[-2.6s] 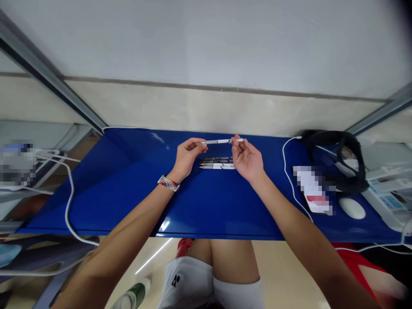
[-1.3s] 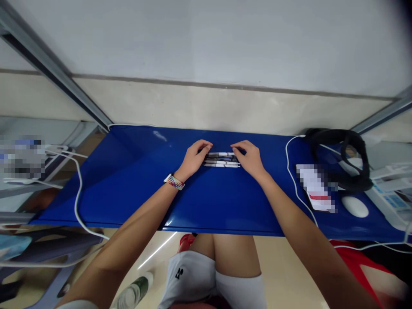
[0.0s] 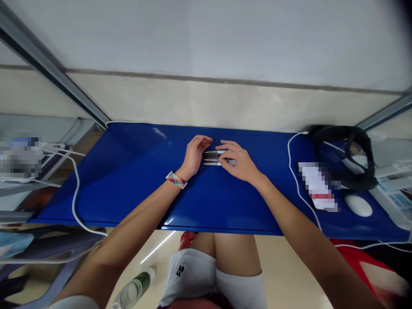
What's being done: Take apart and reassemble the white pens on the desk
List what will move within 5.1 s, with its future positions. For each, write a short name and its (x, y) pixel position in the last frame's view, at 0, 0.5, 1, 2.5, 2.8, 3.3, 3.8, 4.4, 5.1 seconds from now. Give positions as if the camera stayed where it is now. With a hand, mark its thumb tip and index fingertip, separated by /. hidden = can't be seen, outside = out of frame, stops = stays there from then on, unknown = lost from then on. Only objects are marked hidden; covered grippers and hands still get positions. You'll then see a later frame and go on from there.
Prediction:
white pen with grey grip: (218, 164) (218, 167) (219, 166) (227, 141) (224, 140) (225, 140) (225, 139) (232, 137) (238, 132)
left hand: (203, 137)/(206, 140) (202, 136)/(206, 140) (203, 135)/(206, 140) (215, 140)/(212, 146) (215, 143)/(213, 140) (208, 133)/(208, 148) (206, 132)/(205, 150) (208, 138)/(205, 134) (207, 136)/(205, 136)
right hand: (221, 160)/(218, 165) (219, 168)/(219, 168) (223, 168)/(224, 169) (237, 140)/(238, 139) (238, 139)/(239, 139) (238, 139)/(239, 138) (240, 139)/(241, 136) (248, 134)/(249, 133) (257, 133)/(258, 132)

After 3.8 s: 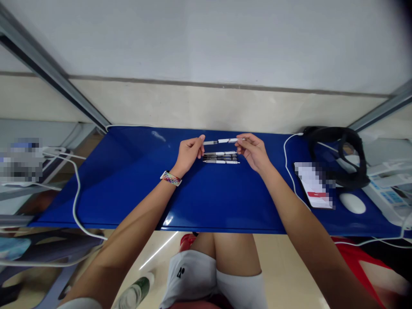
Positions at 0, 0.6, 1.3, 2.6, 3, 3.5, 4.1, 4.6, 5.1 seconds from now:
white pen with grey grip: (223, 141) (229, 139) (235, 135) (235, 136) (235, 137) (221, 143) stops
left hand: (205, 135)/(204, 153) (206, 141)/(204, 137) (206, 139)/(204, 139) (204, 139)/(203, 140) (205, 139)/(203, 140) (206, 137)/(203, 154) (209, 145)/(207, 141) (207, 140)/(207, 140) (212, 145)/(208, 135)
right hand: (238, 141)/(238, 138) (245, 136)/(246, 135) (254, 135)/(255, 134) (255, 135)/(255, 134) (254, 136)/(253, 134) (237, 142)/(236, 139) (242, 136)/(233, 136) (236, 140)/(233, 137) (235, 139)/(233, 138)

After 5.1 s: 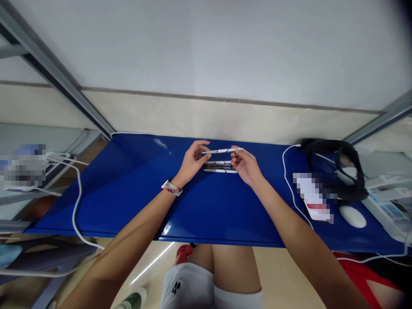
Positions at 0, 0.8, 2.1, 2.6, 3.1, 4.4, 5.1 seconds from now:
white pen with grey grip: (221, 151) (222, 151) (223, 152) (225, 151) (226, 151) (222, 152) (220, 159)
left hand: (212, 154)/(210, 145) (213, 151)/(213, 154) (215, 155)/(211, 152) (215, 155)/(212, 152) (215, 155)/(212, 153) (212, 154)/(211, 151) (208, 160)/(211, 161)
right hand: (235, 149)/(234, 148) (234, 151)/(233, 148) (243, 148)/(239, 145) (244, 147)/(242, 145) (247, 145)/(240, 147) (235, 152)/(235, 149) (232, 159)/(226, 160)

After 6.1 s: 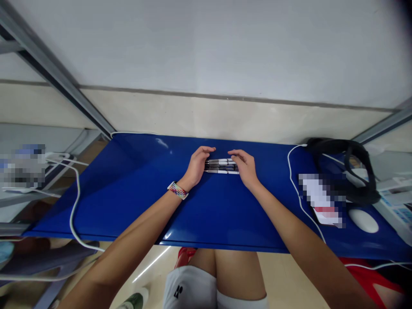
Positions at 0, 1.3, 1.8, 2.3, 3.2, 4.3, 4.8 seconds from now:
white pen with grey grip: (222, 172) (222, 172) (223, 173) (226, 160) (227, 155) (225, 152) (225, 151)
left hand: (208, 155)/(212, 152) (205, 158)/(211, 155) (205, 157)/(211, 156) (221, 159)/(220, 161) (214, 151)/(210, 160) (213, 153)/(214, 152) (214, 153)/(211, 149)
right hand: (232, 156)/(228, 154) (227, 175)/(229, 177) (228, 175)/(228, 176) (233, 159)/(232, 160) (233, 156)/(232, 152) (235, 153)/(236, 150) (237, 153)/(238, 150)

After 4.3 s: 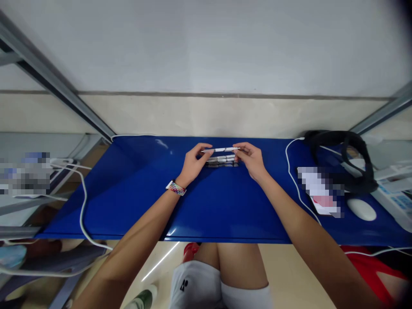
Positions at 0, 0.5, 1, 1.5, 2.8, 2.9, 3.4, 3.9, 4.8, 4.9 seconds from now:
white pen with grey grip: (222, 149) (222, 148) (224, 146) (230, 145) (233, 142) (233, 142) (224, 148) stops
left hand: (211, 150)/(212, 150) (213, 151)/(210, 147) (205, 142)/(204, 155) (208, 148)/(206, 145) (205, 143)/(203, 148) (205, 143)/(203, 148) (208, 144)/(206, 159) (212, 150)/(208, 150) (208, 145)/(211, 150) (210, 147)/(212, 149)
right hand: (233, 150)/(234, 147) (235, 149)/(235, 146) (238, 147)/(238, 143) (246, 145)/(245, 141) (250, 141)/(252, 139) (250, 141)/(252, 139) (237, 147)/(239, 141) (238, 148)/(240, 145) stops

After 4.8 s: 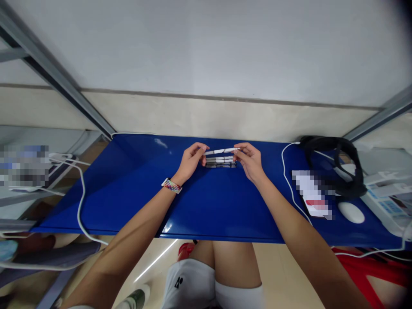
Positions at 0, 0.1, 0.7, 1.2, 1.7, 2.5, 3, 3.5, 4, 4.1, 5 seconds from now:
left hand: (207, 146)/(209, 151) (209, 148)/(210, 150) (210, 152)/(209, 149) stops
right hand: (234, 151)/(236, 148) (234, 151)/(236, 147) (234, 149)/(236, 146) (234, 150)/(235, 148) (244, 144)/(229, 144) stops

